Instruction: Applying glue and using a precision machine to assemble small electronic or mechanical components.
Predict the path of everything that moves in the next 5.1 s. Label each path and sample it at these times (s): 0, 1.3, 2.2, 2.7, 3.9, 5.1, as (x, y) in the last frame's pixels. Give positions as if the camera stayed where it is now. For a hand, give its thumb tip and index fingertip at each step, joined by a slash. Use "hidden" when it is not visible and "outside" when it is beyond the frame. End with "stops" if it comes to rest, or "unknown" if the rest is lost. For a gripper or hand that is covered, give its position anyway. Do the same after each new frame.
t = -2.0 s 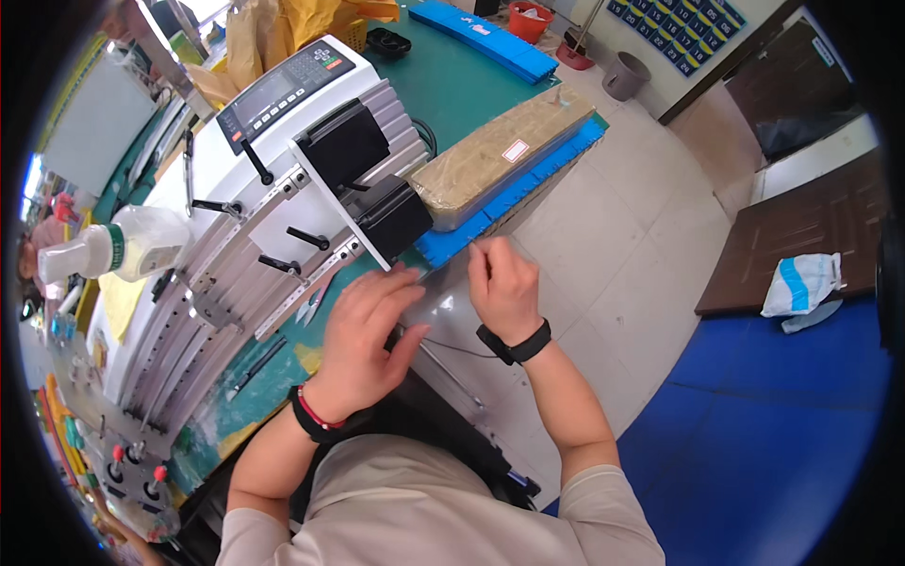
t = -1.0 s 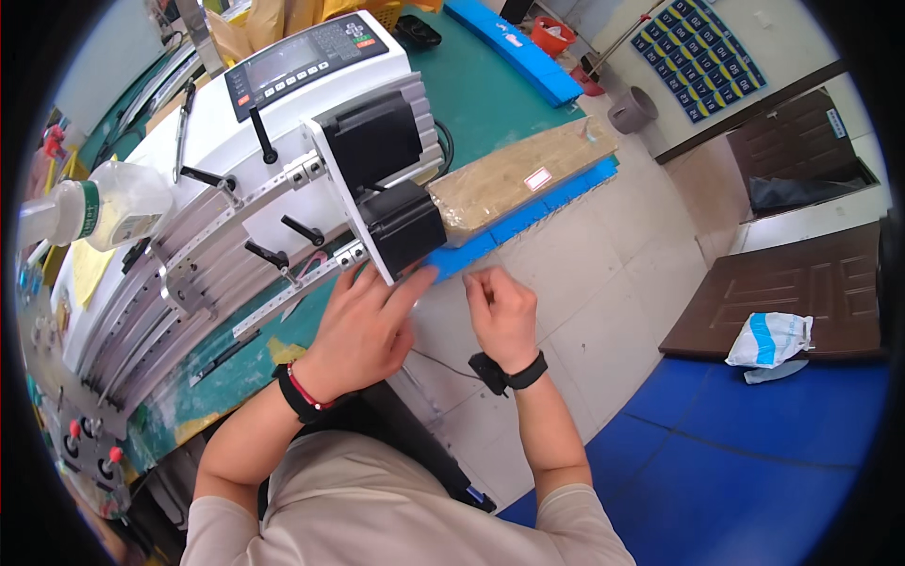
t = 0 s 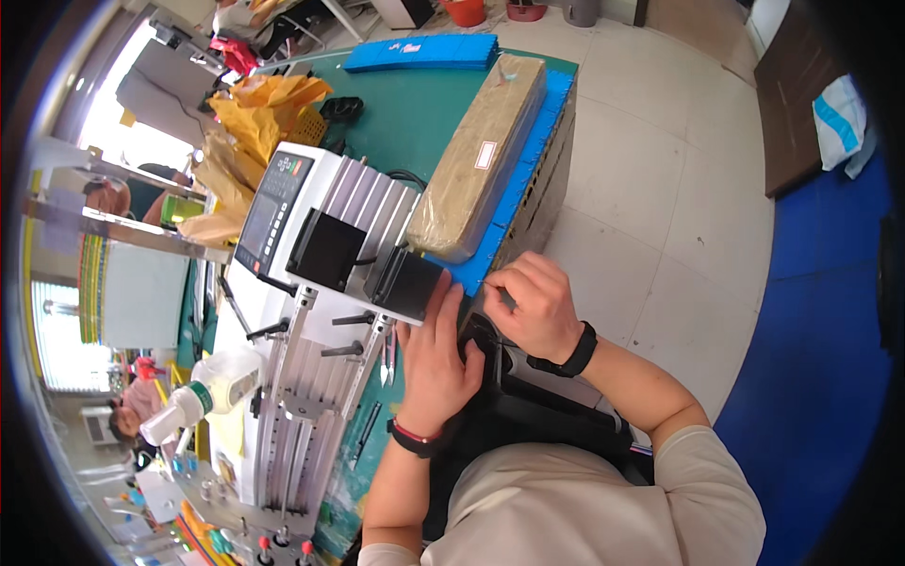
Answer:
left hand: (463, 344)/(457, 285) (391, 489)/(385, 483) (327, 540)/(344, 548) (323, 558)/(313, 555) (308, 538)/(298, 538) (336, 534)/(332, 537)
right hand: (492, 286)/(498, 285) (385, 465)/(391, 466) (407, 376)/(412, 387) (376, 388)/(386, 398) (349, 524)/(348, 532) (337, 460)/(355, 466)

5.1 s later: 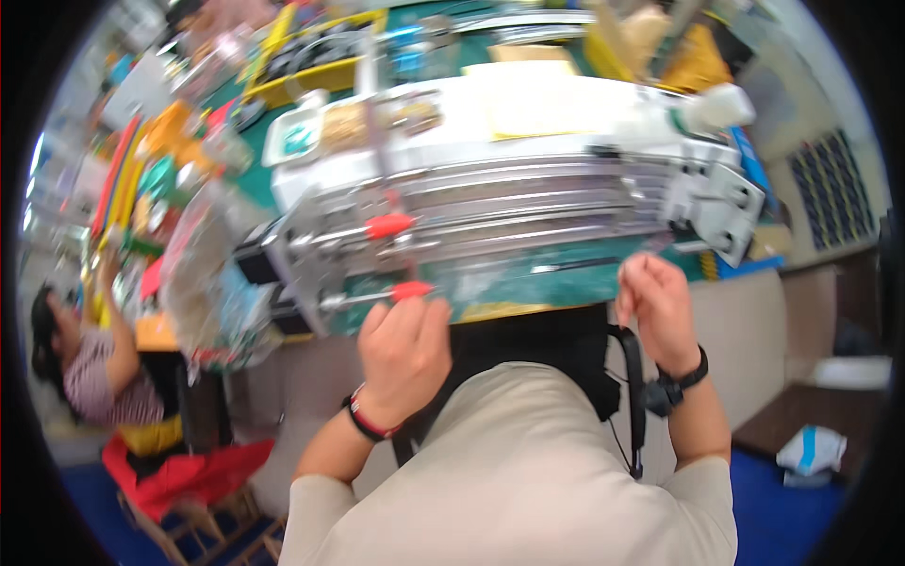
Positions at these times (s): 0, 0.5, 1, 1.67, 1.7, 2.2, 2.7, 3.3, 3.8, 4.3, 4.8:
left hand: (439, 316)/(441, 314) (520, 339)/(518, 337) (526, 339)/(522, 335) (528, 348)/(526, 343) (528, 350)/(526, 345) (558, 304)/(556, 248) (643, 354)/(654, 349) (702, 302)/(713, 290) (704, 332)/(725, 326) (746, 467)/(760, 469) outside
right hand: (629, 262)/(623, 280) (711, 180)/(713, 199) (714, 178)/(716, 187) (685, 197)/(678, 200) (685, 197)/(678, 200) (630, 275)/(636, 300) (645, 349)/(659, 354) (705, 306)/(711, 309) (683, 316)/(688, 319) (611, 358)/(619, 353) (613, 347)/(618, 350)

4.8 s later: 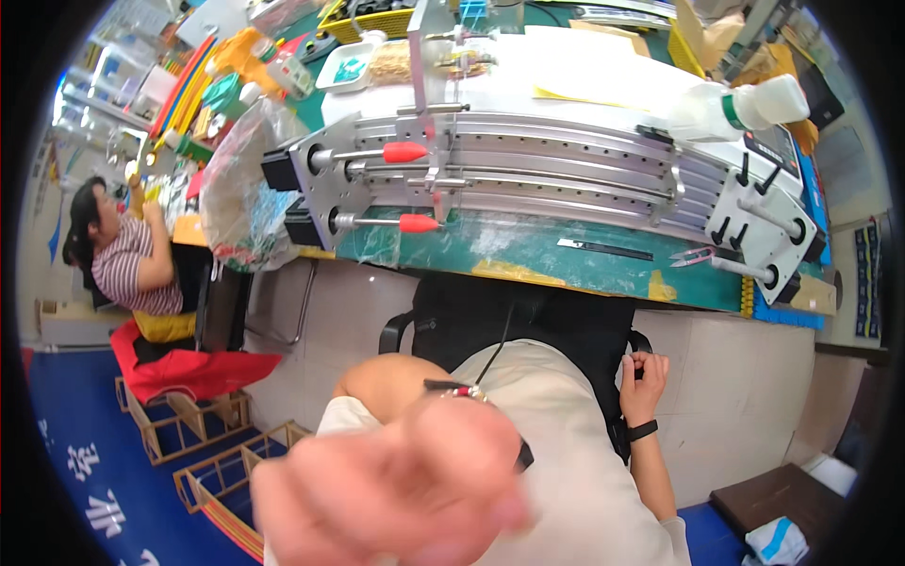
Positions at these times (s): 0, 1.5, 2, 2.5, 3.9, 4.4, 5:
small white glue bottle: (772, 102) hidden (581, 225) (493, 183) (653, 189) (786, 111) (786, 111)
thin black craft knife: (607, 249) (607, 249) (607, 249) (607, 249) (607, 249) (607, 249) (587, 253)
left hand: outside (518, 506)/(474, 499) (427, 251)/(393, 212) (429, 261)/(424, 255) (459, 261)/(456, 255) (443, 235)/(449, 217) (424, 226)/(440, 212)
right hand: (631, 357)/(635, 363) (871, 186)/(865, 179) (555, 248)/(566, 206) (471, 203)/(486, 167) (604, 193)/(635, 161) (772, 141)/(792, 146) (606, 291)/(601, 279)

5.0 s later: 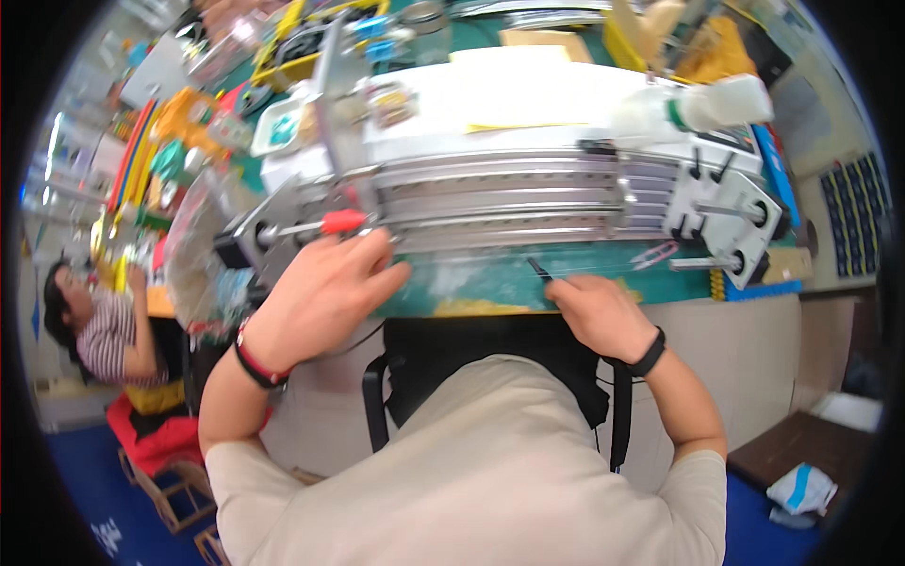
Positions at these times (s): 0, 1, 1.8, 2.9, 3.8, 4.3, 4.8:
thin black craft knife: (543, 273) (459, 328) (584, 265) stops
left hand: (374, 290)/(386, 274) (384, 286)/(390, 277) (251, 333)/(237, 283) (485, 335)/(481, 324) (479, 341)/(479, 335) (367, 364)/(415, 335) (669, 372)/(691, 356)
right hand: (569, 307)/(561, 296) (437, 327)/(429, 310) (707, 273)/(691, 269) (718, 258)/(719, 271) (670, 266)/(665, 269) (545, 317)/(546, 322) (677, 376)/(679, 375)

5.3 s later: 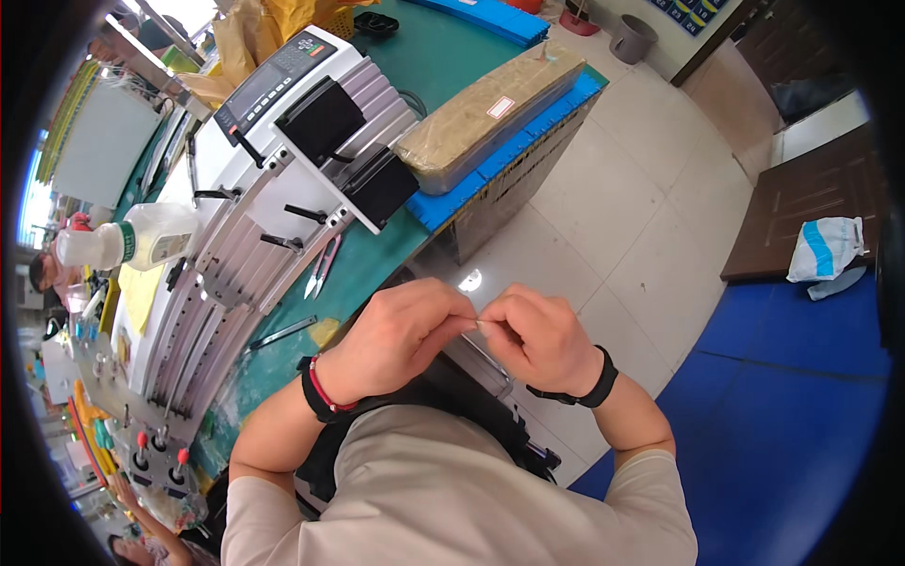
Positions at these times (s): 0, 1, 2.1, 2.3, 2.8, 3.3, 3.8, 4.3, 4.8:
blue notched board with labels: (512, 151) (512, 151) (512, 151) (512, 151) (512, 151) (512, 151) (521, 146) (619, 205) (615, 259)
left hand: (465, 327)/(467, 318) (439, 297)/(443, 288) (432, 342)/(425, 304) (405, 349)/(398, 315) (431, 270)/(428, 215) (519, 124)/(481, 84) (533, 119)/(486, 89) (524, 132)/(483, 97) (558, 301)/(556, 280)
right hand: (486, 325)/(490, 320) (464, 293)/(460, 285) (457, 341)/(456, 293) (445, 361)/(451, 358) (743, 208)/(744, 212) (598, 85)/(603, 89) (576, 93)/(574, 91) (691, 170)/(685, 163) (708, 224)/(710, 213)

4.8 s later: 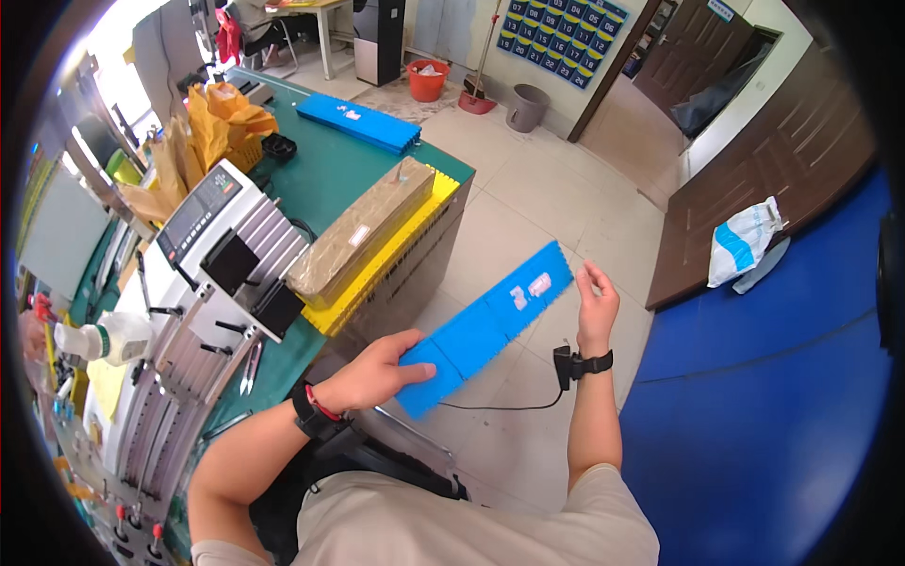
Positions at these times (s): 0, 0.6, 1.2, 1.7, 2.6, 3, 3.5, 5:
blue notched board with labels: (484, 328) (569, 370) (664, 402) (564, 138) (337, 112) (388, 45) (467, 30) (560, 66)
left hand: (437, 374)/(439, 357) (421, 414)/(414, 380) (318, 482)/(314, 465) (272, 517)/(272, 511) (282, 502)/(283, 498) (282, 498)/(285, 494) (279, 478)/(283, 474) (293, 495)/(300, 492)
right hand: (584, 271)/(587, 260) (578, 356)/(582, 358) (675, 384)/(687, 376) (596, 168)/(606, 163) (379, 139)/(387, 111) (428, 80)/(443, 60) (500, 75)/(521, 55) (582, 115)/(603, 96)

